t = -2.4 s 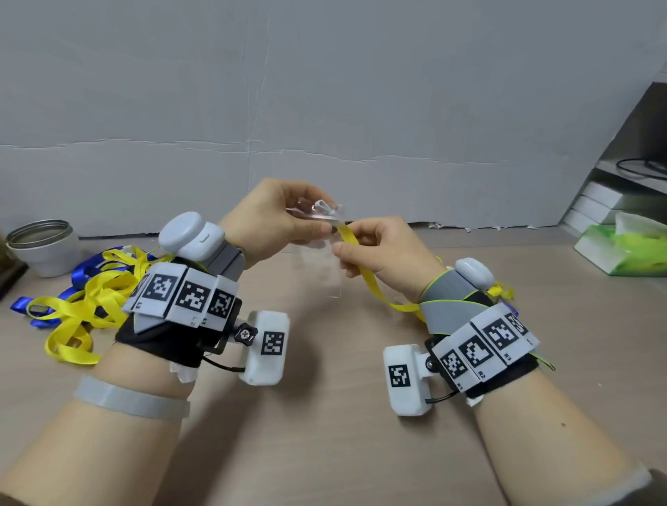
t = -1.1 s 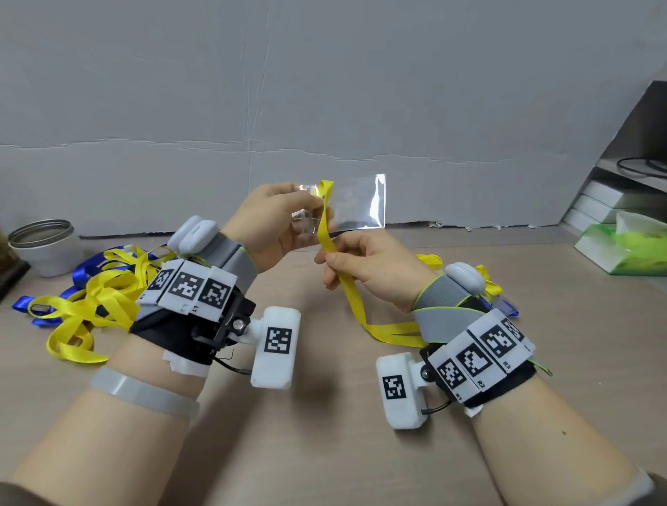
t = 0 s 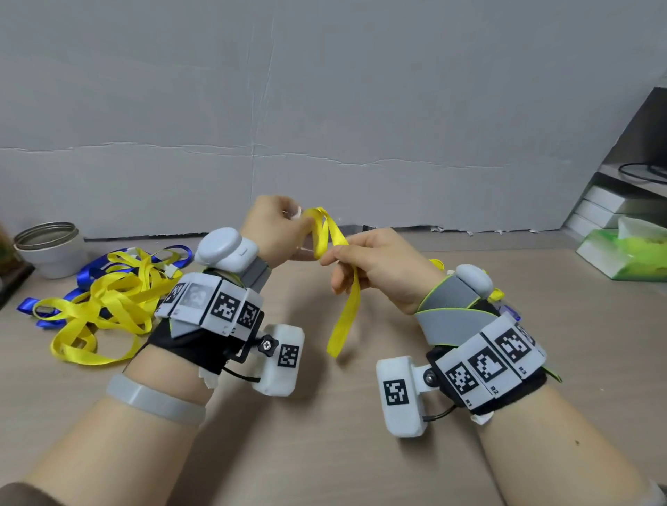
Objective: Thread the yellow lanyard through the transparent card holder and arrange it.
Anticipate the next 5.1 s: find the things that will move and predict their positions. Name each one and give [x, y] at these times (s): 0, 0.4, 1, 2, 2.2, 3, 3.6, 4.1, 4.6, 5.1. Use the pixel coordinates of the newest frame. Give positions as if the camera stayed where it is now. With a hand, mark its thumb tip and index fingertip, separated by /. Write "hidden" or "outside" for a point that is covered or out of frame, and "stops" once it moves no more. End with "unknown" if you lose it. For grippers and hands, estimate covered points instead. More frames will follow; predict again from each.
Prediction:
clear card holder with yellow lanyard: [325, 230] [334, 208] [323, 297] [353, 231] [353, 230] [345, 235] [358, 241] [339, 214] [323, 209] [346, 214]
left hand: [309, 219]/[304, 222] [314, 200]/[316, 201] [324, 275]/[329, 273] [336, 220]/[346, 231] [347, 218]/[356, 230] [343, 220]/[350, 237] [346, 224]/[354, 240] [319, 204]/[335, 216] [307, 193]/[320, 197] [335, 207]/[340, 204]
right hand: [333, 255]/[327, 269] [327, 261]/[316, 278] [336, 276]/[352, 288] [377, 214]/[395, 191] [362, 210]/[367, 213] [359, 233]/[345, 227] [340, 250]/[358, 263] [361, 221]/[368, 229] [343, 227]/[354, 247] [359, 236]/[359, 240]

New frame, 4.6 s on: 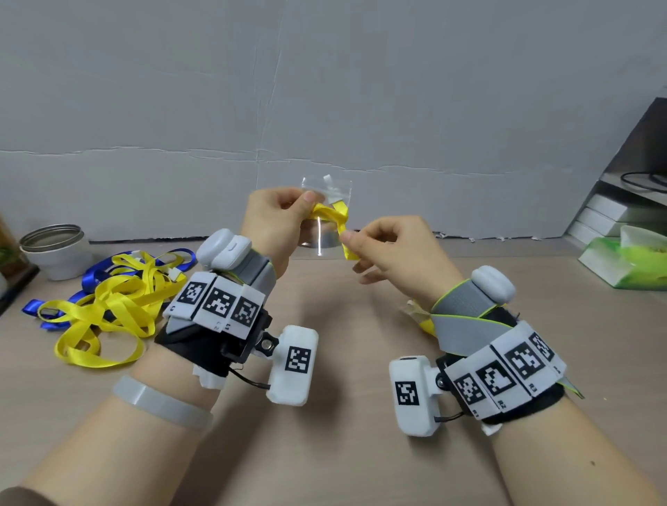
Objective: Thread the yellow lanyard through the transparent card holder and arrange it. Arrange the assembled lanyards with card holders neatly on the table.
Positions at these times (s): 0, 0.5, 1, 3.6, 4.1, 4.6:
clear card holder with yellow lanyard: [327, 215] [350, 220] [371, 217] [312, 267] stops
blue card holder with blue lanyard: [513, 321] [513, 321] [513, 321] [513, 321] [513, 321] [526, 327]
left hand: [312, 198]/[324, 203] [339, 213]/[344, 210] [351, 218]/[354, 223] [309, 248]/[293, 256] [431, 275]/[405, 289] [421, 277]/[411, 282]
right hand: [347, 233]/[358, 253] [362, 242]/[362, 246] [406, 232]/[405, 241] unknown

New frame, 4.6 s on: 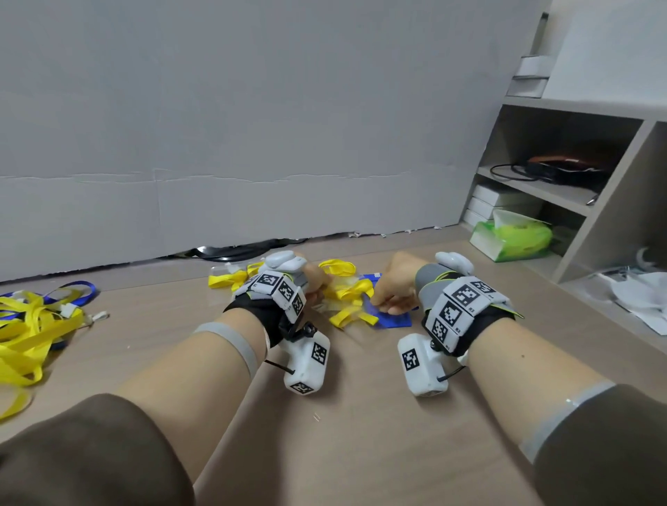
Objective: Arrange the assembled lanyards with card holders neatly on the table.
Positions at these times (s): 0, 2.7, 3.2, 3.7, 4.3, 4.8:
clear card holder with yellow lanyard: [327, 291] [187, 283] stops
clear card holder with yellow lanyard: [352, 316] hidden [360, 307] [347, 265] [343, 260] [343, 260]
clear card holder with yellow lanyard: [355, 290] [355, 290] [378, 274] [380, 260] [369, 256] [371, 260]
blue card holder with blue lanyard: [388, 308] [407, 299] hidden hidden hidden [448, 284]
right hand: [380, 308]/[382, 303] [396, 296]/[405, 276] [391, 296]/[389, 302] [390, 284]/[389, 289] [383, 278]/[380, 281] [442, 305]/[465, 311]

